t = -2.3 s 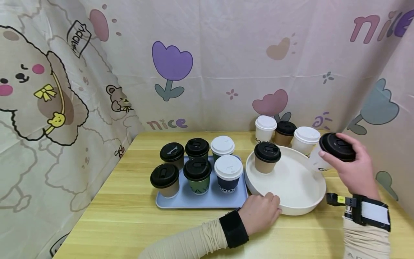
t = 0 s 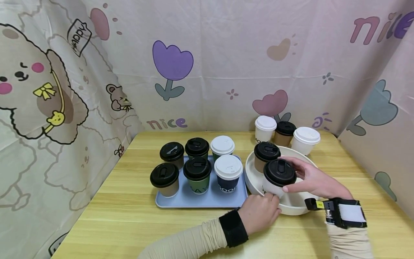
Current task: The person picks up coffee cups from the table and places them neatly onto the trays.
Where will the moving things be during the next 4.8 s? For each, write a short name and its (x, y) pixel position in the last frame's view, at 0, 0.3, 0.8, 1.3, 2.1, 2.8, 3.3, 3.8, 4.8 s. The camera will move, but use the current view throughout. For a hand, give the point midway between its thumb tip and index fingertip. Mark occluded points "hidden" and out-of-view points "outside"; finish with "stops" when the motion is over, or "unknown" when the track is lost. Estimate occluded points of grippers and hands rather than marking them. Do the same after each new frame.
white cup with black lid: (278, 178) (276, 177) (274, 177) (269, 175) (264, 173) stops
right hand: (280, 173) (277, 172) (276, 174) (275, 173) (268, 177) (291, 170) (309, 148) (310, 129) (300, 134)

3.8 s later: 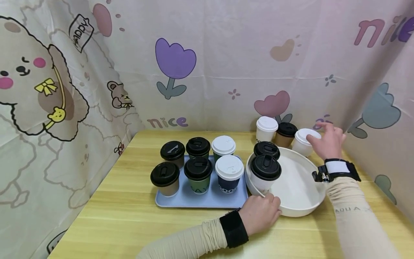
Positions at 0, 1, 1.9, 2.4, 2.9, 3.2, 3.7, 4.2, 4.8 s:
white GOOD cup with white lid: (304, 142) (302, 142) (300, 151) (294, 163) (294, 163) (292, 163) (290, 165) stops
right hand: (312, 131) (301, 136) (299, 141) (292, 158) (291, 159) (289, 159) (292, 146) (278, 117) (262, 125)

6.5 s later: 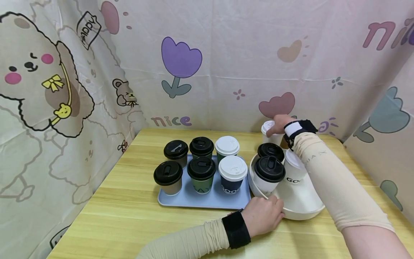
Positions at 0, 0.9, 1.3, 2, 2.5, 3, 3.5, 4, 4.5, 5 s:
white MOOD cup with white lid: (271, 133) (273, 114) (289, 119) (316, 145) (321, 166) (309, 182) (302, 188) stops
right hand: (269, 131) (271, 105) (289, 111) (323, 139) (324, 160) (313, 175) (305, 185) (302, 184) (305, 185) (329, 156)

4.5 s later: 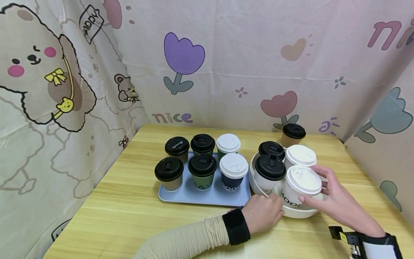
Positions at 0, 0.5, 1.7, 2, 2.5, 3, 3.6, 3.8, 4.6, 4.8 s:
brown cup with black lid: (292, 135) (292, 135) (295, 136) (295, 137) (303, 137) (325, 142) (344, 164) (339, 170) (326, 175) (327, 175)
right hand: (306, 183) (330, 155) (296, 139) (296, 136) (303, 133) (328, 134) (351, 160) (345, 164) (326, 171) (326, 171)

